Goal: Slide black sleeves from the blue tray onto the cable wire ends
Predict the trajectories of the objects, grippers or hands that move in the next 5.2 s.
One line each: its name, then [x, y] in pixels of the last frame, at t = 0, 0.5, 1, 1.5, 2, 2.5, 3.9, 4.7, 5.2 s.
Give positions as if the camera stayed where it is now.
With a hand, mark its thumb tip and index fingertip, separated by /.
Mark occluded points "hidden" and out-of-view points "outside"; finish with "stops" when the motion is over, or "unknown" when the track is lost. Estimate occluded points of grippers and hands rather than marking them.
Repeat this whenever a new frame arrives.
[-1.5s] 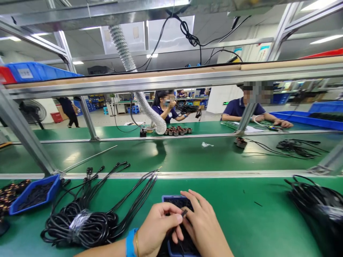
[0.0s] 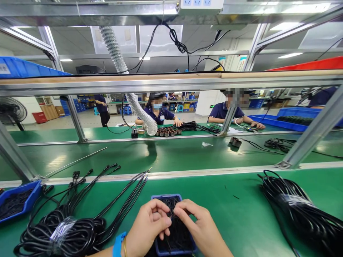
bunch of black cables with stripped ends: [129, 204] [129, 204] [136, 190] [166, 197] [167, 205] [160, 203] [162, 204] [160, 206] [162, 208]
left hand: [175, 219]/[169, 213] [169, 229]/[171, 218] [127, 215]/[133, 195] [164, 201]/[164, 199] [174, 203]/[172, 206] [170, 201]/[166, 208] [173, 204]/[169, 214] [172, 205]/[169, 213] [173, 209]/[170, 217]
right hand: [175, 207]/[175, 219] [179, 223]/[173, 227] [176, 244]/[173, 250] [166, 213]/[167, 207] [166, 210]/[164, 209] [175, 207]/[169, 210] [176, 205]/[175, 213] [180, 208]/[172, 206] [181, 203]/[177, 194]

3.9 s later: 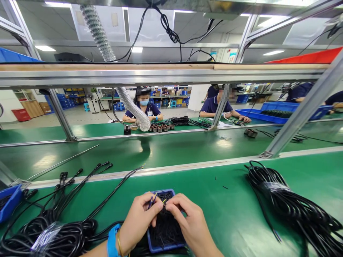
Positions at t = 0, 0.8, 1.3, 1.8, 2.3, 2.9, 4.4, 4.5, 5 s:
left hand: [165, 201]/[161, 211] [165, 202]/[161, 210] [165, 206]/[163, 214] [166, 207]/[163, 215] [167, 208]/[164, 215] [162, 200]/[158, 204] [161, 203]/[159, 210] stops
right hand: [168, 202]/[168, 209] [172, 204]/[164, 203] [173, 199]/[169, 191] [172, 201]/[168, 199] [170, 202]/[166, 201] [170, 223]/[168, 228] [169, 204]/[165, 208] [171, 203]/[168, 205] [172, 204]/[168, 208]

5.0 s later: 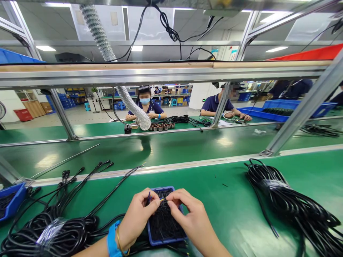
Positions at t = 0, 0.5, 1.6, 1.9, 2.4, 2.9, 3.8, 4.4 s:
left hand: [161, 200]/[158, 206] [163, 201]/[160, 208] [164, 202]/[165, 207] [162, 198]/[158, 204] [163, 201]/[160, 206] [165, 203]/[161, 209] [167, 206]/[163, 210] [162, 207]/[163, 206]
right hand: [171, 201]/[167, 204] [170, 198]/[167, 202] [170, 202]/[165, 204] [166, 204]/[163, 203] [166, 200]/[163, 203] [170, 195]/[166, 197] [170, 197]/[169, 203] [167, 203]/[163, 203]

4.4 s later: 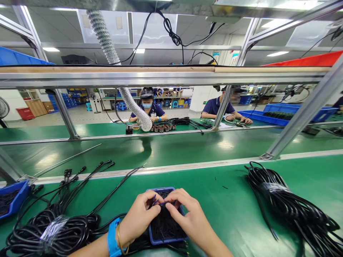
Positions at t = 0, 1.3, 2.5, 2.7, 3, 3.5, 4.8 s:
bunch of black cables with stripped ends: [154, 203] [150, 209] [154, 202] stops
left hand: [163, 207]/[164, 206] [161, 199]/[159, 200] [165, 203]/[161, 208] [165, 203]/[161, 208] [165, 204]/[162, 209] [165, 202]/[163, 208] [167, 205]/[164, 211]

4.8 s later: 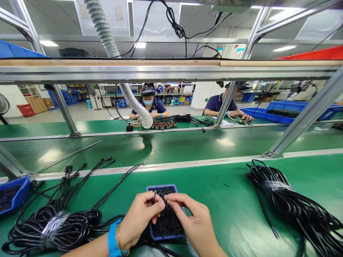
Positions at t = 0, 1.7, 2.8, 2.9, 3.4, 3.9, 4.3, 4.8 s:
right hand: [171, 200]/[166, 199] [168, 203]/[164, 202] [169, 196]/[167, 200] [172, 195]/[170, 198] [171, 200]/[171, 201] [174, 197]/[173, 193] [172, 198]/[171, 197] [173, 201]/[167, 197]

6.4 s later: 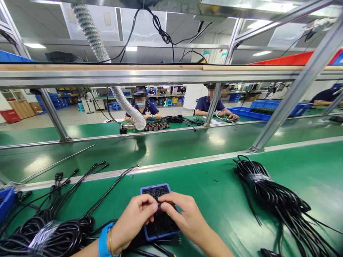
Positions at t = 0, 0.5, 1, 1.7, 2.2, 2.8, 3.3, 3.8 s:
bunch of black cables with stripped ends: [152, 208] [120, 249] [120, 249] [120, 249] hidden hidden hidden hidden
black cable with stripped wire ends: [110, 189] [110, 189] [122, 177] [131, 171] [141, 180] [172, 210] [158, 195] [159, 197]
left hand: [159, 205]/[160, 211] [153, 223]/[154, 209] [125, 183]/[121, 185] [134, 172]/[130, 173] unknown
right hand: [162, 204]/[158, 204] [162, 222]/[159, 227] [161, 239]/[158, 245] [165, 203]/[162, 209] unknown

